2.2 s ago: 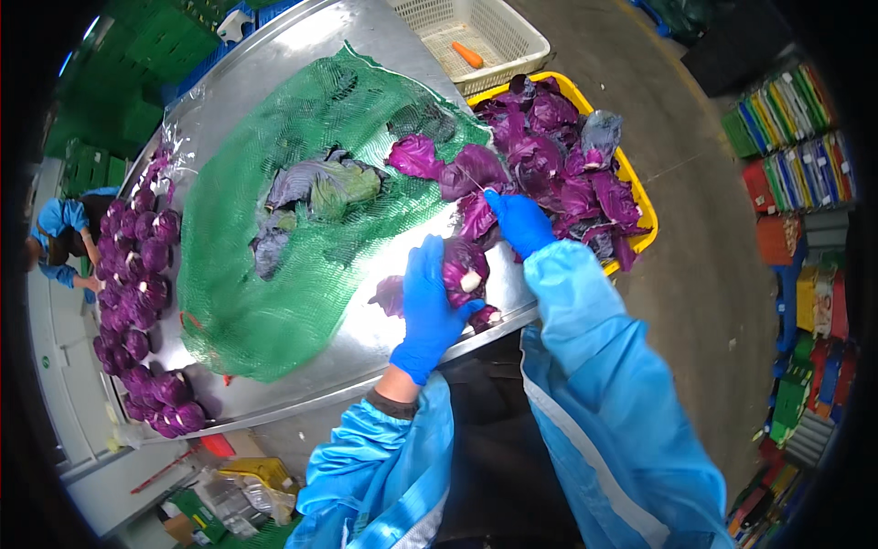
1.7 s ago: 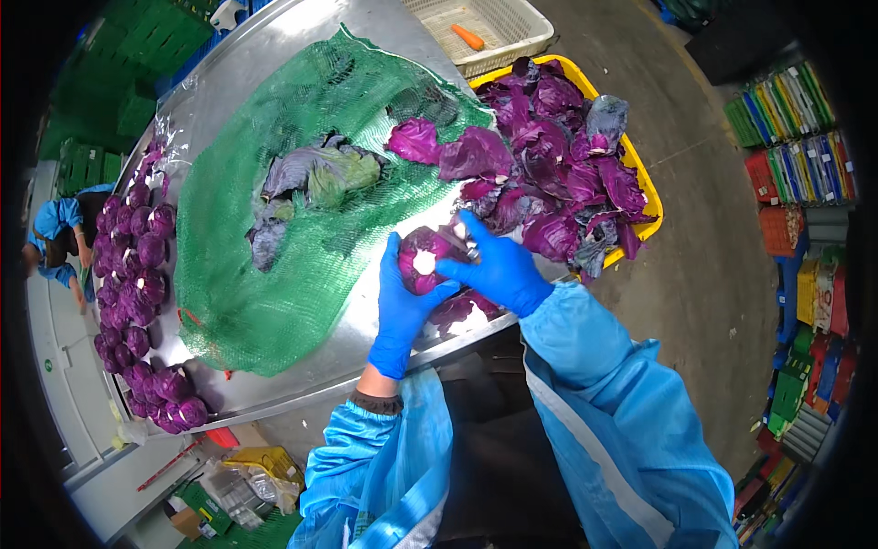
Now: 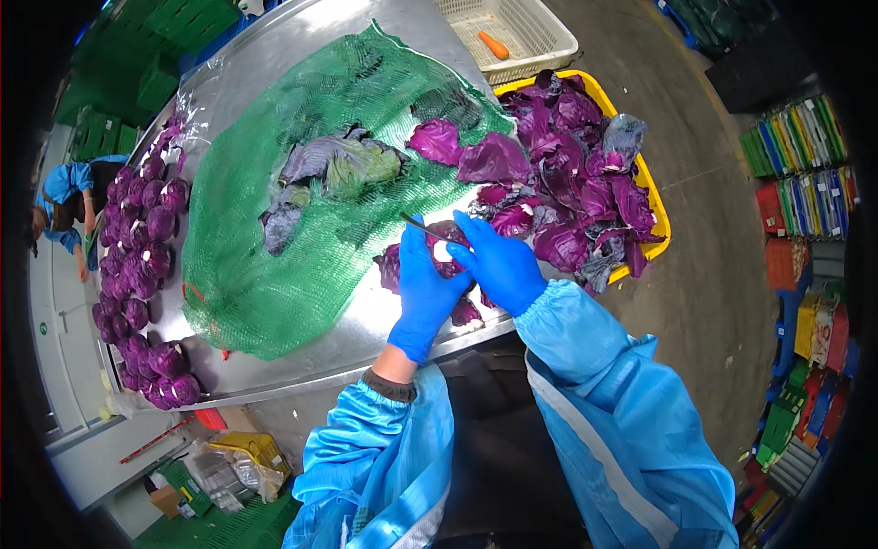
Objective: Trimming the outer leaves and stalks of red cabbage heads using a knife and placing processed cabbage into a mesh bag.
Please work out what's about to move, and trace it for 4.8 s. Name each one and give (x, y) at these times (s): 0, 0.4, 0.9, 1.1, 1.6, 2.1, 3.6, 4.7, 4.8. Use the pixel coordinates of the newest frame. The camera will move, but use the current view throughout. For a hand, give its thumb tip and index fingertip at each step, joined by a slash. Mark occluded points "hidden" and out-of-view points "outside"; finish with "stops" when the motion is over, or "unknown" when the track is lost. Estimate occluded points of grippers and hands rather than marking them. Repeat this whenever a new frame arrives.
red cabbage head: (444, 253) (452, 262) (431, 266) (434, 245) (412, 235) (385, 254) (147, 322) hidden hidden
knife: (432, 231) (433, 211) (481, 202) (469, 242) (440, 217) (515, 207) (529, 236) (742, 279) (742, 293)
green mesh bag: (305, 203) (305, 203) (305, 203) (305, 203) (305, 203) (305, 203) (305, 203) (517, 222) (524, 226)
pile of purple cabbage leaves: (466, 305) (466, 305) (466, 305) (466, 305) (466, 305) (454, 271) (461, 264) hidden hidden
left hand: (475, 272)/(421, 219) (477, 291)/(423, 231) (442, 292)/(399, 237) (455, 266)/(416, 207) (430, 242)/(388, 211) (332, 254)/(370, 229) (191, 297)/(199, 294) (300, 155)/(305, 157) (324, 124)/(324, 131)
right hand: (453, 254)/(462, 218) (459, 228)/(469, 222) (480, 234)/(492, 212) (450, 257)/(463, 226) (438, 251)/(448, 266) (501, 228)/(505, 189) (511, 239)/(508, 231) (681, 313)/(674, 289) (682, 327)/(676, 306)

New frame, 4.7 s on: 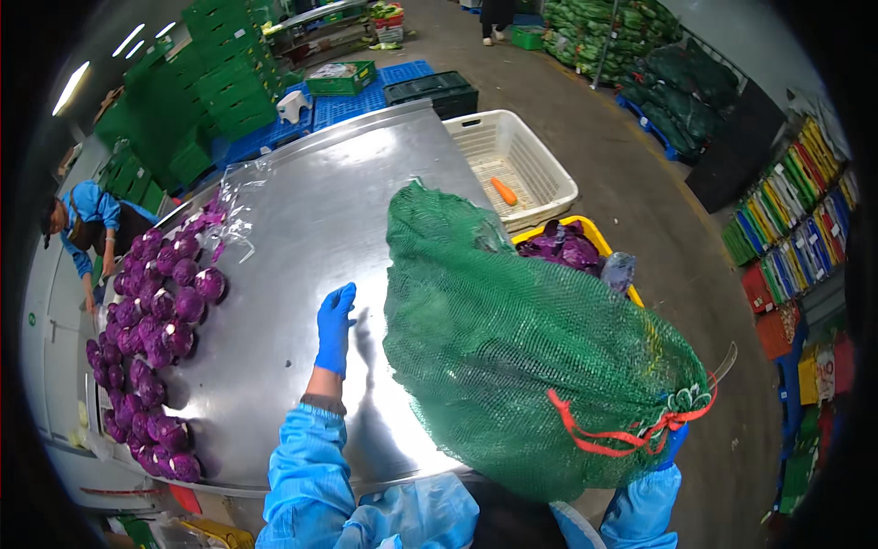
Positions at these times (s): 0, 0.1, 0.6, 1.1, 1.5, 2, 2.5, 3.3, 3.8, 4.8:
knife: (723, 365) (726, 376) (732, 398) (739, 401) (731, 401) (730, 348) (720, 361) (388, 440) (487, 387) hidden
green mesh bag: (528, 357) (534, 360) (542, 371) (544, 369) (536, 356) (485, 299) (437, 305) (311, 363) (381, 361) (524, 341)
gray-green outer cabbage leaves: (373, 303) (373, 303) (373, 303) (373, 303) (373, 303) (373, 303) (373, 303) (373, 303) (493, 281) hidden
pile of purple cabbage leaves: hidden hidden hidden hidden hidden hidden hidden (512, 383) (540, 352) (611, 321)
left hand: (351, 286)/(351, 288) (373, 262)/(367, 266) (411, 245)/(409, 258) (432, 241)/(411, 249) (401, 174)/(404, 185) (291, 81)/(298, 67) (151, 109)/(155, 77) (231, 278)/(242, 272) (445, 246)/(433, 230) (589, 327)/(590, 297)
right hand: (674, 409)/(666, 391) (676, 420)/(670, 405) (689, 432)/(679, 420) (700, 431)/(693, 416) (691, 428)/(684, 415) (695, 377)/(674, 350) (669, 402)/(648, 380) (407, 453)/(413, 444) (490, 396)/(495, 389) (592, 357)/(595, 356)

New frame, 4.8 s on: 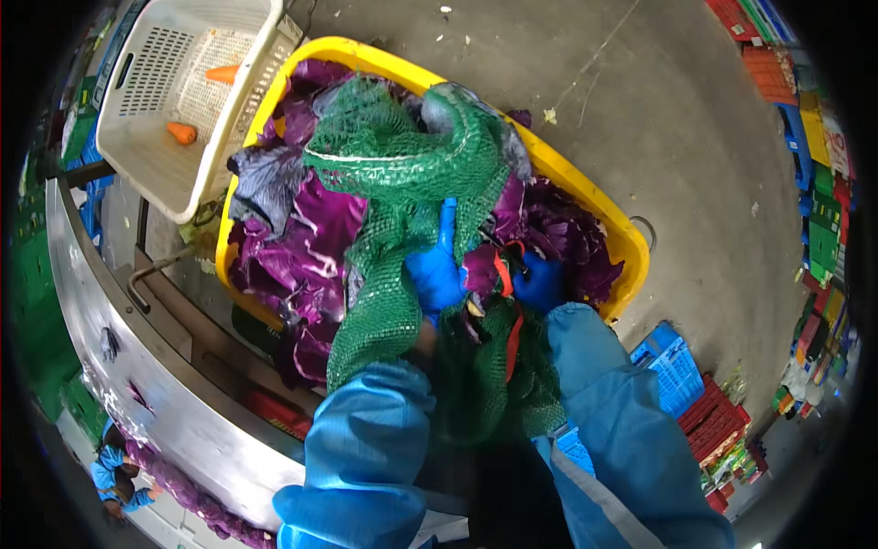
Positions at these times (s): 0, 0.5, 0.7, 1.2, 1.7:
knife: hidden hidden (434, 315) (488, 330) (592, 355)
green mesh bag: (405, 247) (378, 272) (341, 278) (317, 271) (438, 428)
pile of purple cabbage leaves: (471, 380) (553, 307) (553, 307) (553, 307) hidden
left hand: (470, 250)/(440, 196) (385, 234)/(360, 191) (363, 237)/(323, 212) (349, 229)/(332, 218) (449, 493)/(442, 477)
right hand: (509, 270)/(514, 262) (443, 365)/(452, 353) (426, 335)/(439, 333) (419, 331)/(421, 324) (521, 415)/(507, 380)

